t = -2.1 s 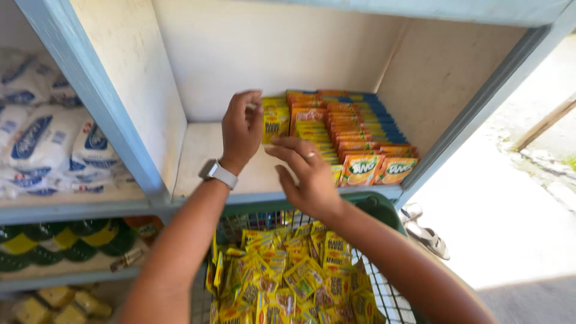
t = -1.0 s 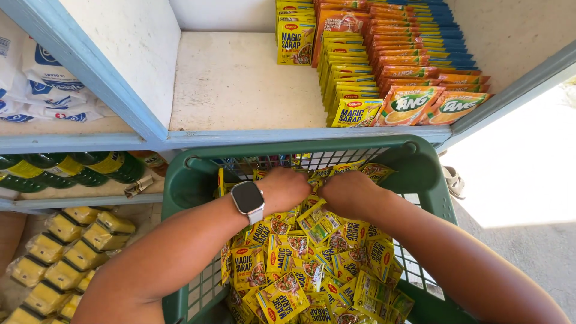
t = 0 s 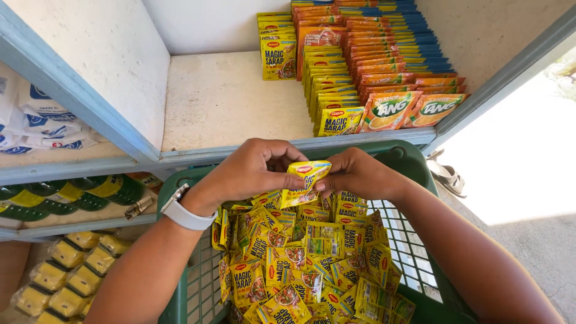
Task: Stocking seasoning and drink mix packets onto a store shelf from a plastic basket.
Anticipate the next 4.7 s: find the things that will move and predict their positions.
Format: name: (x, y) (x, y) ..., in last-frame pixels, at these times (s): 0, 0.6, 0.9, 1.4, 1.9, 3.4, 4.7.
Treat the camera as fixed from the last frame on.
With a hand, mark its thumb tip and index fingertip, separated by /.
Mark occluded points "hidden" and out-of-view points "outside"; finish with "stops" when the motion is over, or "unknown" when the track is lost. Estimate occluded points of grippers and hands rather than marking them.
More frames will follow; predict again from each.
yellow Magic Sarap seasoning packet: (304, 182) (290, 62) (276, 48) (275, 56) (275, 58) (280, 59) (280, 59)
left hand: (301, 185)/(306, 168) (283, 72)/(279, 52) (269, 55)/(262, 41) (269, 66)/(259, 46) (267, 69)/(249, 44) (270, 85)/(248, 68) (288, 202)/(290, 199)
right hand: (319, 187)/(314, 188) (313, 98)/(312, 79) (268, 103)/(275, 68) (273, 82)/(285, 62) (274, 78)/(288, 62) (252, 130)/(253, 88) (312, 222)/(317, 210)

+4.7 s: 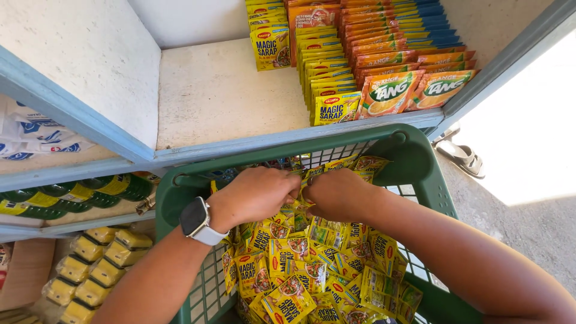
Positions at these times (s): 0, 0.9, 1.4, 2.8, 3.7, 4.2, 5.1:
yellow Magic Sarap seasoning packet: hidden (291, 143) (283, 119) (270, 45) stops
left hand: (284, 198)/(287, 195) (286, 166)/(292, 141) (268, 127)/(270, 114) (259, 50)/(248, 37) (243, 55)/(235, 40) (225, 35)/(219, 31) (294, 207)/(293, 205)
right hand: (310, 218)/(316, 204) (302, 160)/(296, 155) (309, 134)/(324, 88) (265, 81)/(285, 56) (259, 83)/(271, 54) (266, 168)/(247, 162) (332, 203)/(336, 202)

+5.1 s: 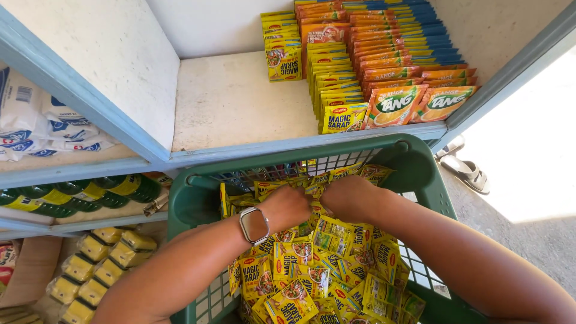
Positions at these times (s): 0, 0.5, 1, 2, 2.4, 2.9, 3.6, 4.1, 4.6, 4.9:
yellow Magic Sarap seasoning packet: hidden hidden (309, 195) (311, 183) (304, 151) (285, 91) (287, 61) stops
left hand: (299, 213)/(297, 211) (290, 206)/(290, 205) (305, 201)/(305, 183) (317, 191)/(295, 183) (301, 160)/(308, 155) (283, 106)/(280, 91) (280, 69)/(272, 63) (279, 71)/(265, 60) (275, 72)/(272, 59) (273, 74)/(266, 56)
right hand: (337, 210)/(340, 209) (333, 214)/(337, 211) (328, 210)/(328, 196) (323, 191)/(330, 181) (325, 162)/(326, 156) (319, 112)/(318, 89) (284, 101)/(295, 74) (281, 97)/(297, 68) stops

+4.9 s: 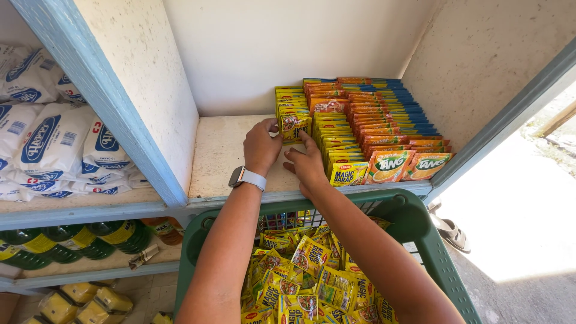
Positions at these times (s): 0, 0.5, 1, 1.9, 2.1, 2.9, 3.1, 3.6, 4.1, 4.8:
yellow Magic Sarap seasoning packet: hidden hidden hidden hidden (322, 243) (322, 153) (311, 123) (302, 134) stops
left hand: (281, 135)/(276, 121) (256, 110)/(252, 97) (340, 240)/(342, 237) (314, 260)/(316, 249) (319, 250)/(312, 236) (312, 148)/(313, 138) (303, 124)/(300, 112) (292, 140)/(286, 133) stops
right hand: (287, 154)/(300, 132) (293, 192)/(277, 164) (336, 251)/(325, 239) (344, 251)/(346, 248) (343, 269)/(337, 248) (341, 161)/(346, 158) (325, 128)/(331, 123) (311, 133)/(317, 122) (312, 131)/(320, 119) (312, 127)/(317, 120)

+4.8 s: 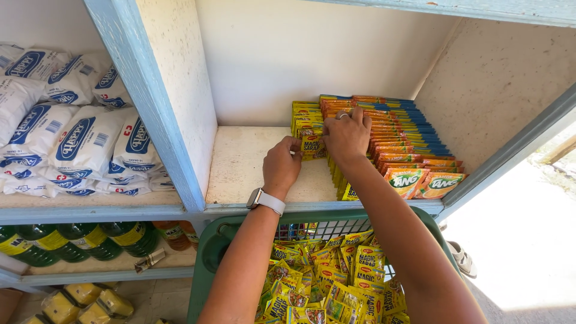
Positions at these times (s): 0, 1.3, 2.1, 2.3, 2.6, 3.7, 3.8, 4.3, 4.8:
left hand: (301, 153)/(298, 144) (303, 152)/(299, 139) (296, 141)/(291, 134) (301, 142)/(299, 138) (329, 226)/(327, 216) (313, 271)/(315, 259) (312, 269)/(311, 256) (295, 267)/(301, 266) (316, 269)/(313, 252)
right hand: (323, 141)/(328, 134) (319, 138)/(328, 131) (344, 156)/(350, 150) (340, 214)/(340, 210) (342, 225)/(347, 221) (336, 261)/(339, 255) (334, 267)/(338, 259) (339, 280)/(334, 267) (339, 266)/(346, 260)

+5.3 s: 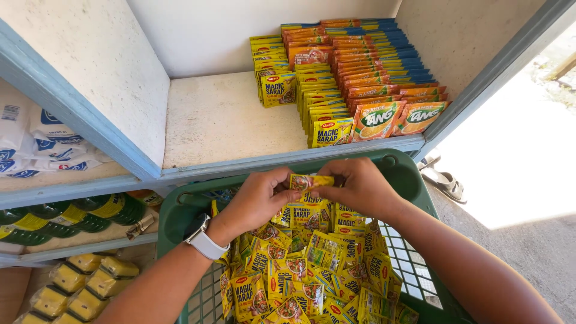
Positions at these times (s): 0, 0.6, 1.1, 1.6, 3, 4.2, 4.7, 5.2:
yellow Magic Sarap seasoning packet: (311, 184) (289, 95) (274, 91) stops
left hand: (300, 196)/(295, 194) (276, 97)/(280, 84) (266, 94)/(257, 84) (265, 95)/(256, 87) (253, 97)/(245, 77) (309, 214)/(312, 207) (294, 217)/(296, 214) (285, 232)/(286, 221)
right hand: (315, 195)/(320, 186) (304, 95)/(305, 89) (286, 85)/(290, 77) (288, 88)/(290, 78) (285, 98)/(292, 88) (331, 243)/(326, 223) (328, 238)/(319, 217) (324, 240)/(320, 217)

